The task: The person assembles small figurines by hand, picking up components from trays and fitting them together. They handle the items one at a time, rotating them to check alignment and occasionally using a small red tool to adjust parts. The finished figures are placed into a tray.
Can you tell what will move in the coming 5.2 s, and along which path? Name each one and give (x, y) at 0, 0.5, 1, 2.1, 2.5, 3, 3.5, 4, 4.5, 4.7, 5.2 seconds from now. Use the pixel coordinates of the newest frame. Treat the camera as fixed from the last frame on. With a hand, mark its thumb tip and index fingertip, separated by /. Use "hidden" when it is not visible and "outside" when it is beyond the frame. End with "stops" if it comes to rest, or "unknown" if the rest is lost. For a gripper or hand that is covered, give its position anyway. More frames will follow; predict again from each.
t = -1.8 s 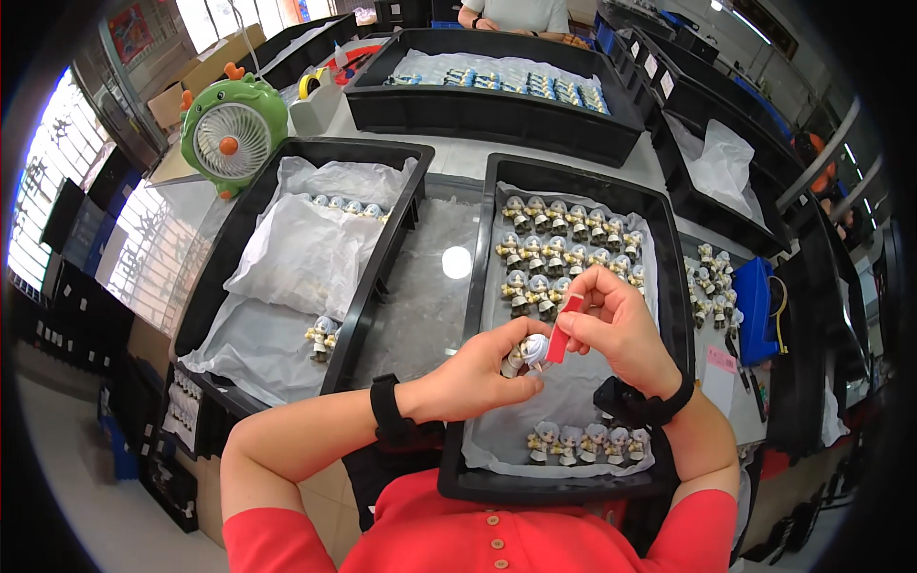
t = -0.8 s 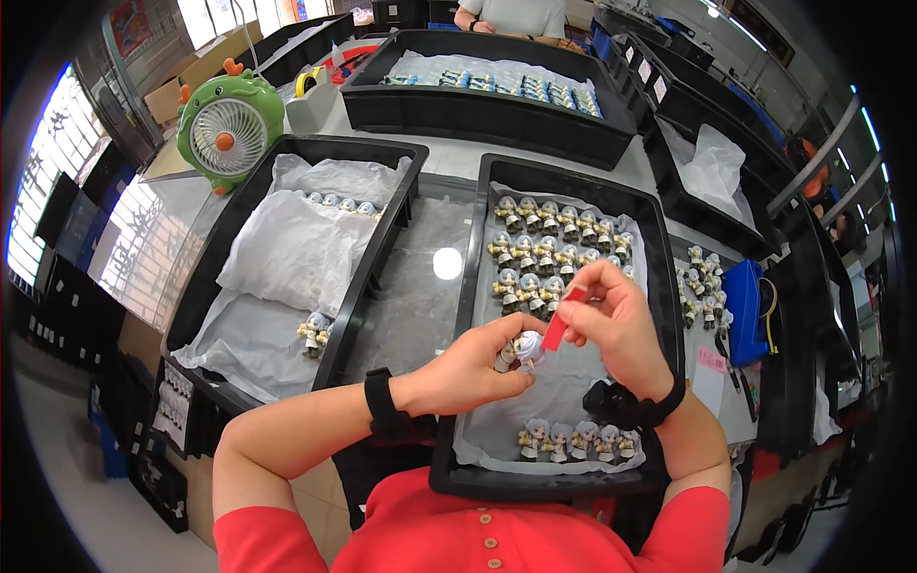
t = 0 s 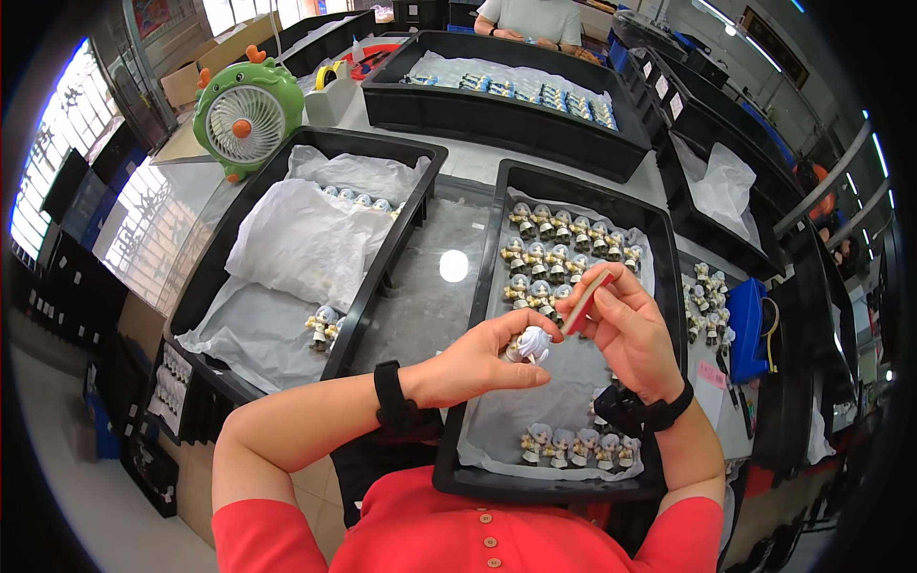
white-haired figurine: (529, 345) (528, 347) (525, 335) (514, 322) (513, 319) (519, 312) (516, 309) (515, 308) (529, 298) stops
small flat red tool: (583, 302) (571, 348) (586, 290) (548, 337) (537, 350) stops
left hand: (549, 380)/(559, 338) (547, 378)/(550, 335) (533, 331)/(555, 307) (495, 288)/(535, 294) (494, 289)/(522, 288) (493, 289)/(523, 287) (490, 301)/(515, 276) (490, 301)/(514, 272) (505, 291)/(525, 269) stops
right hand: (602, 291)/(584, 276) (559, 348)/(560, 335) (585, 297)/(583, 283) (556, 316)/(557, 286) (512, 378)/(538, 339) (526, 354)/(548, 334) (536, 340)/(556, 325) (540, 336)/(554, 318) (552, 319)/(556, 300) (544, 328)/(549, 312) (533, 345)/(546, 328)

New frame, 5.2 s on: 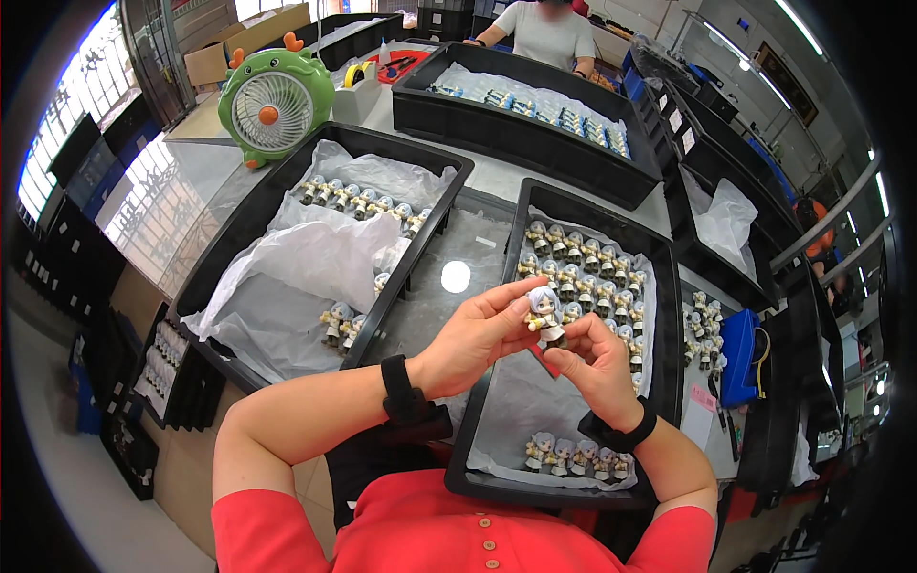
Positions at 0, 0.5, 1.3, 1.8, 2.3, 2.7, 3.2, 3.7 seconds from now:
white-haired figurine: (546, 315) (545, 319) (543, 313) (312, 325) (323, 299) (323, 305) stops
white tissue sheet: (308, 261) (308, 261) (308, 261) (308, 261) (308, 261) (308, 261) (324, 231) (342, 229)
left hand: (525, 300)/(545, 280) (522, 299)/(544, 284) (549, 311)/(545, 276) (308, 344)/(317, 328) (324, 313)/(320, 297) (327, 311)/(315, 303) (301, 251)/(296, 229) (309, 235)/(291, 215)
right hand: (548, 355)/(559, 341) (544, 361)/(561, 341) (558, 353)/(574, 319) (572, 341)/(574, 320) (574, 336)/(575, 324) (577, 335)/(577, 327) (573, 332)/(571, 325) (573, 308)/(569, 304)

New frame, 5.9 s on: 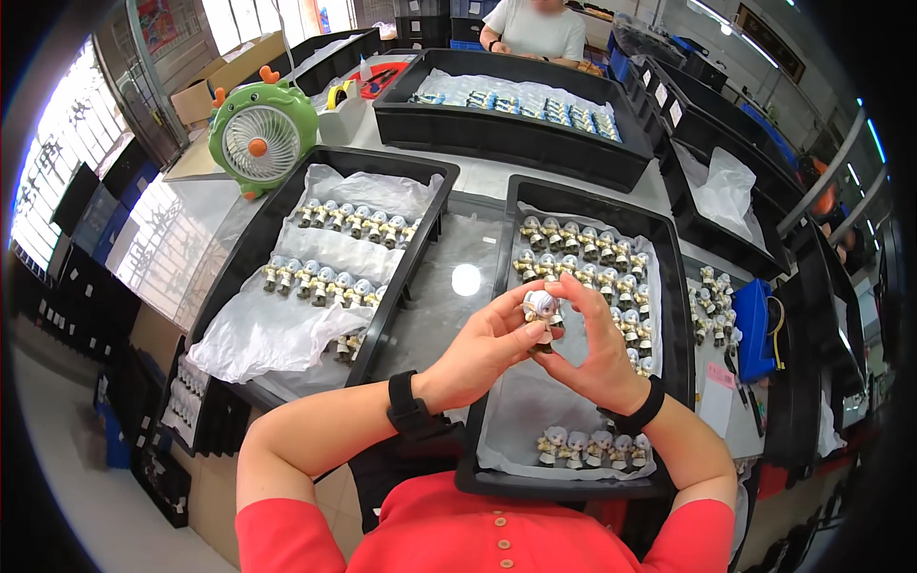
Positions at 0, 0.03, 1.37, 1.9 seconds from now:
left hand: (541, 325)/(549, 286) (540, 323)/(550, 286) (529, 310)/(550, 287) (533, 310)/(559, 288)

